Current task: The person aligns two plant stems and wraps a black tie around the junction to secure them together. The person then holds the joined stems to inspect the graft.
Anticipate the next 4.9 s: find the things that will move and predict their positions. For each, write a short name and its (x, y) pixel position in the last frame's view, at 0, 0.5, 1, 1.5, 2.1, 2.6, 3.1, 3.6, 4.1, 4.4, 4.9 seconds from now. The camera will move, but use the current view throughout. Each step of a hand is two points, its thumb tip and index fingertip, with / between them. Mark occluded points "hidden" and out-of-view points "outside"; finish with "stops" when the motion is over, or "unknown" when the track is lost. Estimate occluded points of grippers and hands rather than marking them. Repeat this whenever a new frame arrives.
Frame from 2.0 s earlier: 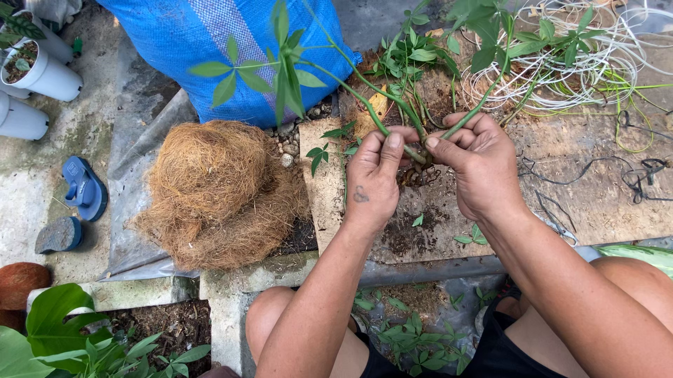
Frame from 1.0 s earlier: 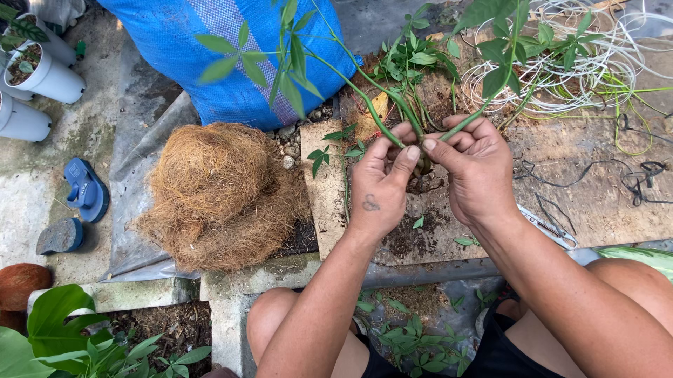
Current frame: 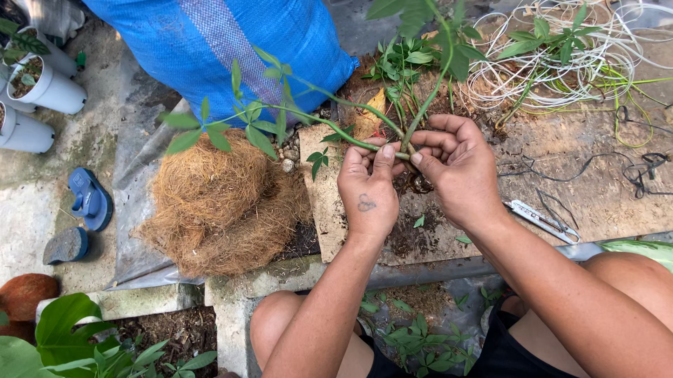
left hand: (387, 146)/(386, 143) (393, 148)/(390, 145) (397, 153)/(393, 147) (411, 157)/(398, 143) (405, 181)/(407, 140) (391, 151)/(396, 150) (391, 149)/(392, 145) (393, 149)/(393, 143) (415, 154)/(388, 142) (413, 151)/(409, 145) (405, 153)/(388, 124)
right hand: (415, 154)/(430, 120) (416, 156)/(418, 136) (418, 161)/(415, 143) (420, 148)/(418, 147) (416, 148)/(417, 151) (411, 157)/(410, 155) (406, 154)/(411, 153) (406, 152)/(415, 151) (414, 144)/(422, 144) (419, 140)/(425, 139) (423, 138)/(430, 130)

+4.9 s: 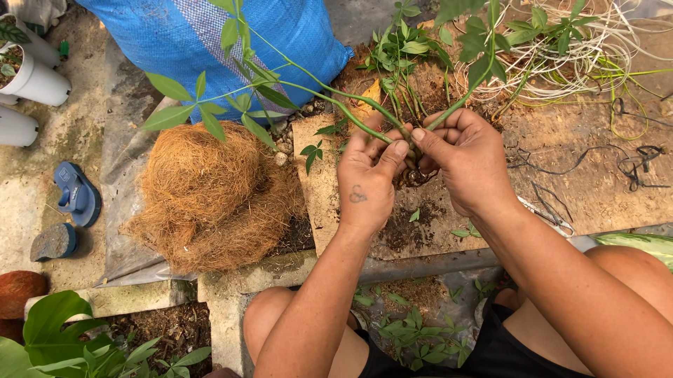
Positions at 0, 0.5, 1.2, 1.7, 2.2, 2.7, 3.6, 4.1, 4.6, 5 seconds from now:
bunch of green leafy plant stems: (406, 136) (404, 134) (412, 138) (433, 158) (443, 162) (441, 168) (415, 148) (414, 143) (410, 139) (406, 137)
left hand: (400, 146)/(383, 117) (399, 140)/(398, 124) (412, 153)/(411, 134) (435, 171)/(430, 162) (448, 181)/(445, 177) (441, 175)/(435, 169) (413, 159)/(408, 149) (413, 159)/(411, 150) (399, 144)/(406, 143) (399, 146)/(399, 135)
right hand: (419, 131)/(426, 123) (419, 133)/(428, 122) (437, 123)/(439, 107) (439, 120)/(440, 111) (451, 104)/(450, 106) (462, 97)/(465, 99) (425, 151)/(436, 148) (414, 147)/(431, 148) (415, 138)/(427, 137) (416, 144)/(417, 133)

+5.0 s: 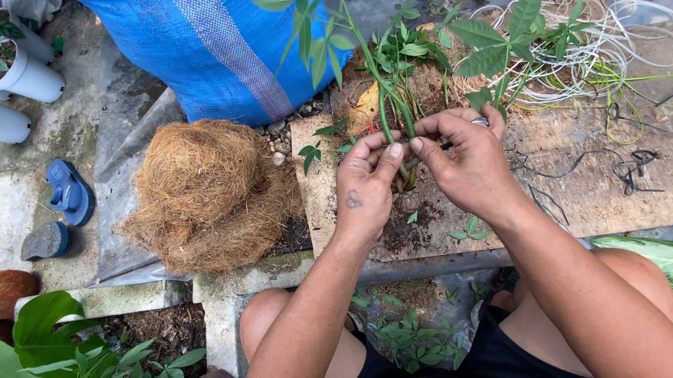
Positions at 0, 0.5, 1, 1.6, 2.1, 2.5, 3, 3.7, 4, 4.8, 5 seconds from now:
bunch of green leafy plant stems: (405, 139) (390, 142) (387, 143) (391, 143) (390, 142) (389, 140) (389, 142) (390, 145) (397, 149) (392, 148) (388, 150)
left hand: (398, 147)/(398, 137) (375, 137)/(366, 120) (363, 138)/(356, 124) (369, 144)/(365, 125) (372, 142)/(375, 138) (367, 143)/(372, 137) (367, 143)/(370, 141) (372, 145)/(374, 143) (382, 146)/(382, 140) (372, 141)/(382, 134) (366, 139)/(358, 134)
right hand: (415, 145)/(416, 134) (439, 123)/(447, 120) (396, 160)/(397, 144) (406, 153)/(398, 145) (405, 152)/(400, 144) (404, 152)/(401, 145) (404, 151)/(395, 143) (399, 156)/(396, 148) (394, 168)/(393, 151) (395, 165)/(392, 157) (389, 168)/(388, 158)

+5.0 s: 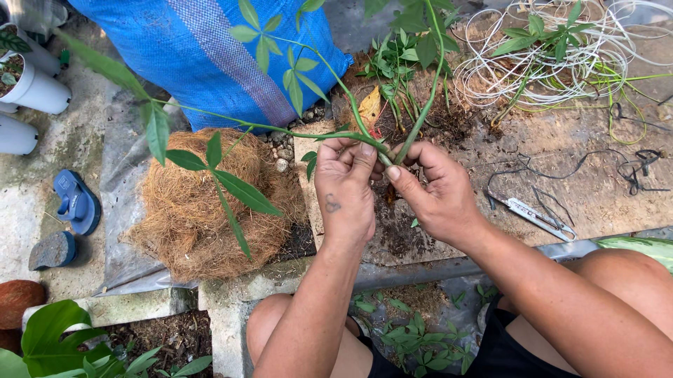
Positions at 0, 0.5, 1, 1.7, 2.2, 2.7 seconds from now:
left hand: (368, 144)/(360, 139) (375, 150)/(378, 138) (385, 149)/(382, 129) (381, 149)/(366, 134) (396, 155)/(387, 143) (381, 145)/(379, 134)
right hand: (391, 172)/(390, 162) (395, 170)/(398, 156) (395, 164)/(395, 155) (403, 160)/(393, 156) (400, 161)/(400, 155) (399, 161)/(409, 176)

